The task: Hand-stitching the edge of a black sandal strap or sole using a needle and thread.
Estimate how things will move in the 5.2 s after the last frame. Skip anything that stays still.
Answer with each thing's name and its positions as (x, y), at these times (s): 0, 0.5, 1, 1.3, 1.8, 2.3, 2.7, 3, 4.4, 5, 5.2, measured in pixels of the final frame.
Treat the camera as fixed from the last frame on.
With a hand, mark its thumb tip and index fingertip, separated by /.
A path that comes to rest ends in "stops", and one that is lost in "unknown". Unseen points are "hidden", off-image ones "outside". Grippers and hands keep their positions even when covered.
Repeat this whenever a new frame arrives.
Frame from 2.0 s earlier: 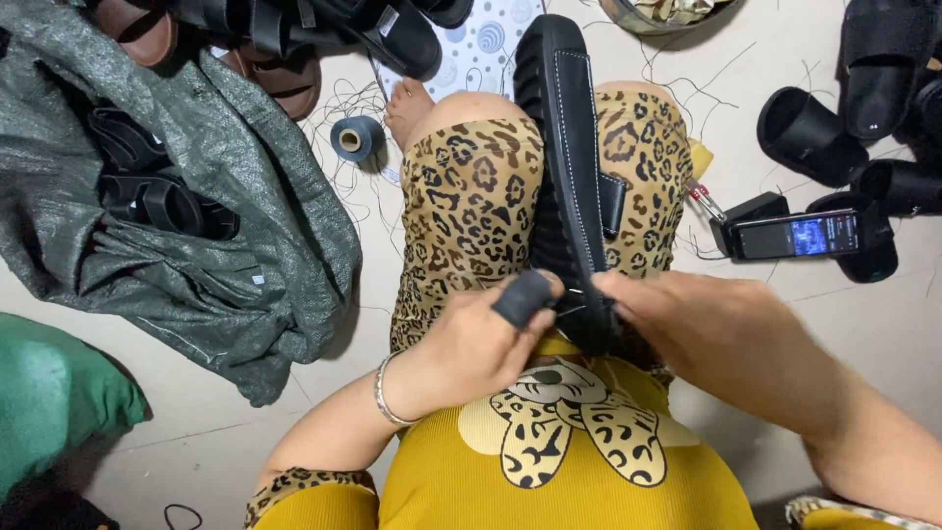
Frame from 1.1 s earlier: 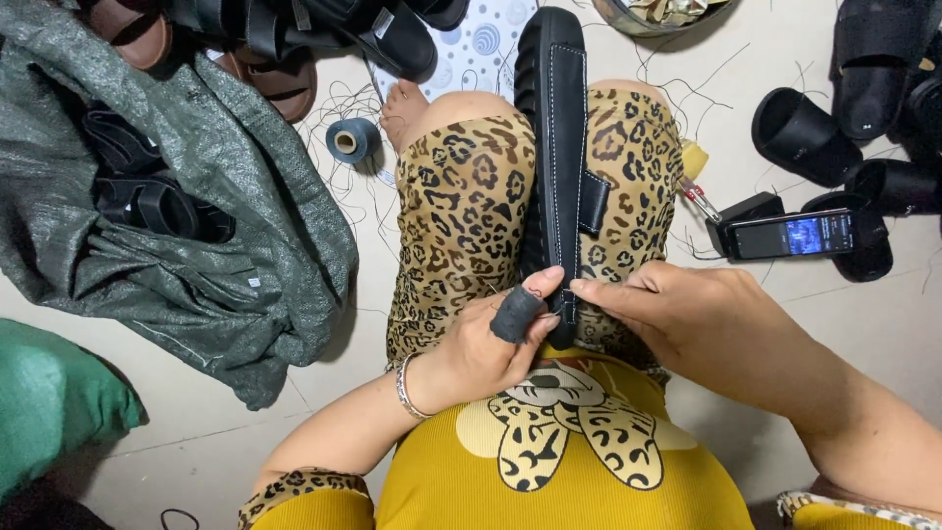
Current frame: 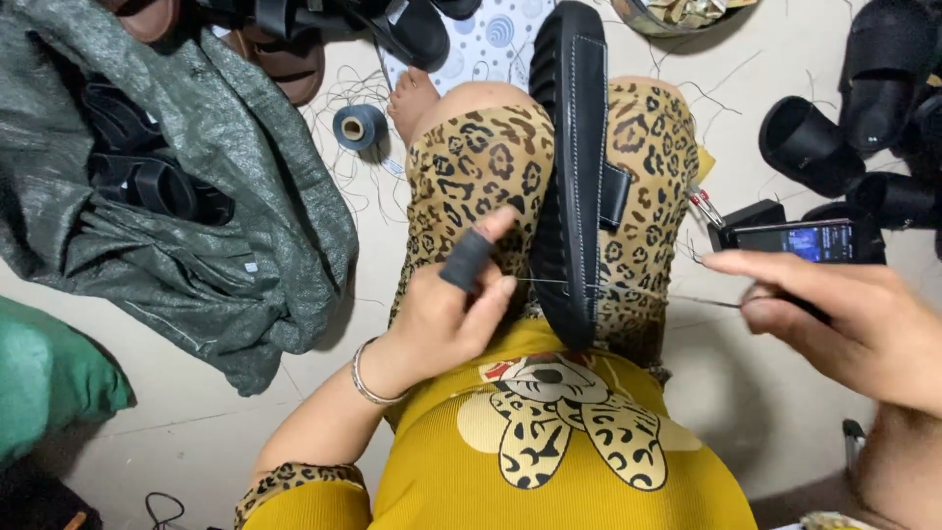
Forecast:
stitching awl with dark handle: (780, 300) (706, 325) (690, 330) (821, 302) outside (818, 262) (639, 273) (802, 217) (606, 283) (690, 301) hidden
length of stitching thread: (548, 281) (549, 283) (549, 283) (532, 280) (545, 284) (588, 297) (581, 294) (527, 289) (551, 274) (551, 275) (543, 274)
left hand: (512, 284)/(503, 226) (505, 276)/(501, 220) (504, 280)/(510, 229) (484, 274)/(487, 221) (270, 211)/(268, 185) (552, 352)/(564, 311) (536, 340)/(497, 371) (402, 261)/(415, 243) (520, 299)/(533, 289) (523, 274)/(525, 223) (503, 275)/(507, 232)
right hand: (740, 312)/(709, 271) (656, 358)/(658, 320) (642, 330)/(638, 335) (647, 364)/(631, 340) outside (621, 314)/(604, 271) (654, 243)/(649, 306) (773, 207)/(807, 153) (596, 298)/(591, 259) (630, 319)/(630, 328) (619, 332)/(599, 326)

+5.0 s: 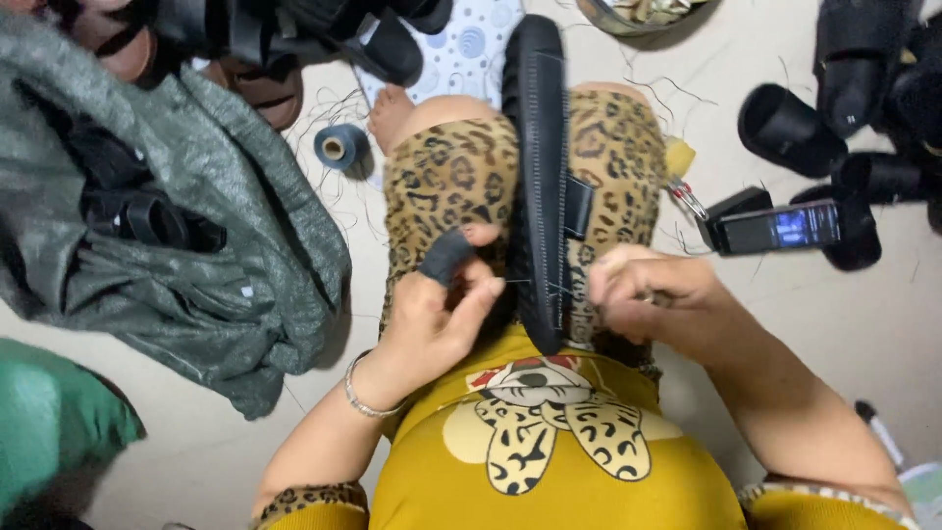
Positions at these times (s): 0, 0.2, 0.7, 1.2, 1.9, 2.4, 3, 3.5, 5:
black sandal with white stitching: (540, 184) (540, 184) (540, 184) (540, 184) (540, 184) (540, 184) (540, 184) (505, 215) (532, 259)
stitching awl with dark handle: (656, 299) hidden hidden hidden (682, 265) hidden hidden (651, 357) (565, 353)
length of stitching thread: (520, 281) (512, 281) (515, 281) (518, 279) (554, 287) (515, 292) (513, 282) hidden hidden
left hand: (493, 282)/(490, 232) (475, 284)/(474, 242) (476, 285)/(463, 294) (479, 283)/(475, 256) (497, 308)/(491, 292) (519, 318)/(482, 335) (478, 284)/(433, 219) (532, 336)/(490, 314) (513, 392)/(504, 278)
right hand: (600, 320)/(601, 328) (589, 333)/(571, 329) (611, 288)/(584, 281) (609, 283)/(595, 289) (660, 231)/(658, 215) (639, 302)/(605, 325) (686, 233)/(678, 207) (616, 336)/(608, 307) (572, 379)/(541, 358)

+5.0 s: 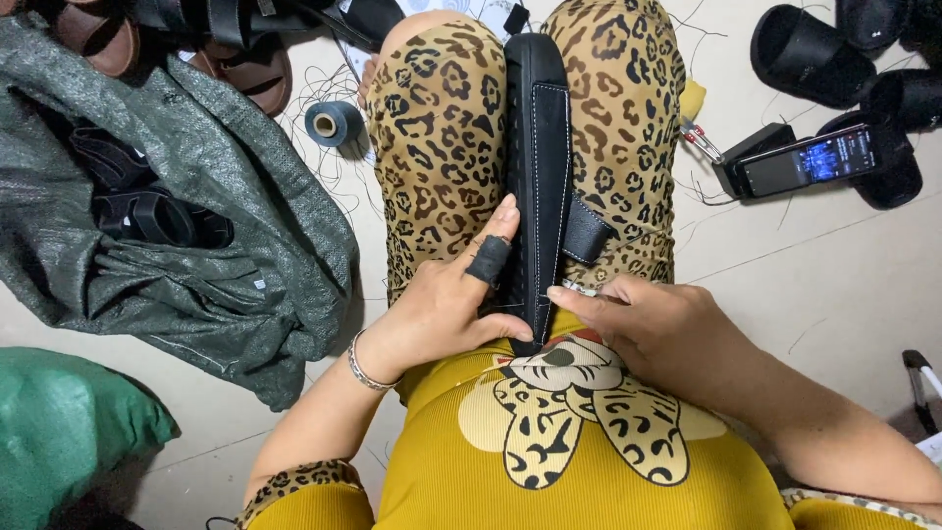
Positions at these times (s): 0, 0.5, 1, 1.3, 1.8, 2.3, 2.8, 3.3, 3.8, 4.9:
stitching awl with dark handle: (584, 291) (554, 290) (561, 288) (720, 299) (590, 278) hidden hidden hidden (618, 279) (684, 265)
length of stitching thread: hidden hidden (516, 290) (503, 284) (498, 267) (518, 293) (517, 284) (515, 275) hidden (519, 275)
left hand: (533, 337)/(512, 213) (540, 330)/(509, 210) (496, 295)/(502, 268) (464, 272)/(465, 241) (456, 259)/(459, 232) (451, 344)/(434, 348) (288, 72)/(352, 73) (372, 181)/(346, 139) (537, 315)/(517, 190) (498, 278)/(493, 229)
right hand: (594, 320)/(560, 298) (546, 305)/(547, 279) (547, 299)/(534, 259) (704, 309)/(666, 264) (601, 303)/(598, 309) unknown

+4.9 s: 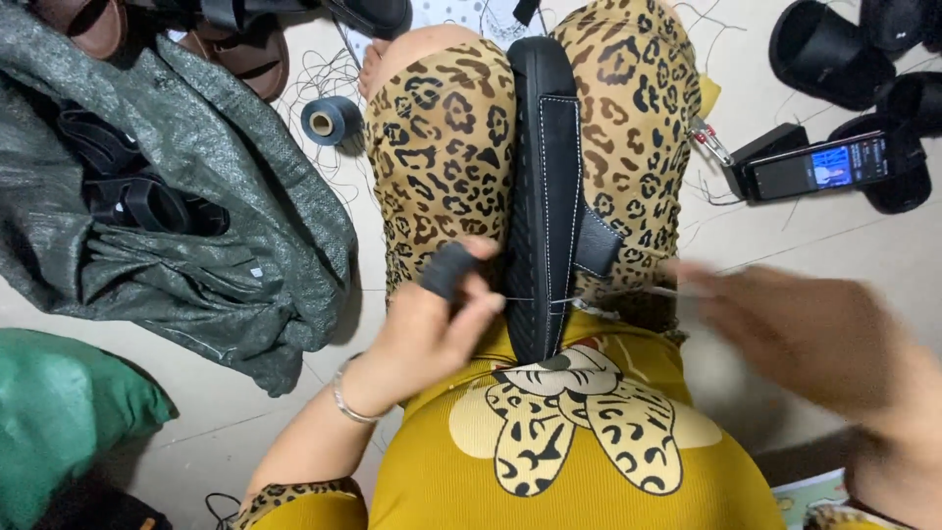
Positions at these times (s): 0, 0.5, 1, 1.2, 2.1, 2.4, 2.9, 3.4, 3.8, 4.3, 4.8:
stitching awl with dark handle: (692, 294) (749, 251) (800, 214) (905, 184) (761, 222) (706, 248) (628, 285) (555, 278) (576, 283) (751, 270) (643, 286)
length of stitching thread: (523, 299) (504, 291) (529, 293) (531, 298) (518, 278) (526, 286) (526, 286) (526, 286) (526, 285) (514, 271) (539, 281)
left hand: (501, 301)/(496, 253) (460, 285)/(448, 243) (485, 317)/(461, 315) (491, 356)/(456, 375) (305, 159)/(317, 184) (511, 289)/(486, 209) (550, 323)/(533, 210) (546, 318)/(525, 218) (502, 296)/(513, 288) (483, 278)/(449, 260) (557, 324)/(540, 345)
right hand: (681, 324)/(653, 271) (596, 360)/(584, 363) (774, 191)/(769, 194) (890, 167)/(900, 136) (727, 242)/(714, 206) (648, 302)/(606, 265) (624, 322)/(575, 280) (562, 287)/(555, 268) (576, 288)/(564, 266) (704, 294)/(674, 249) (596, 301)/(596, 305)

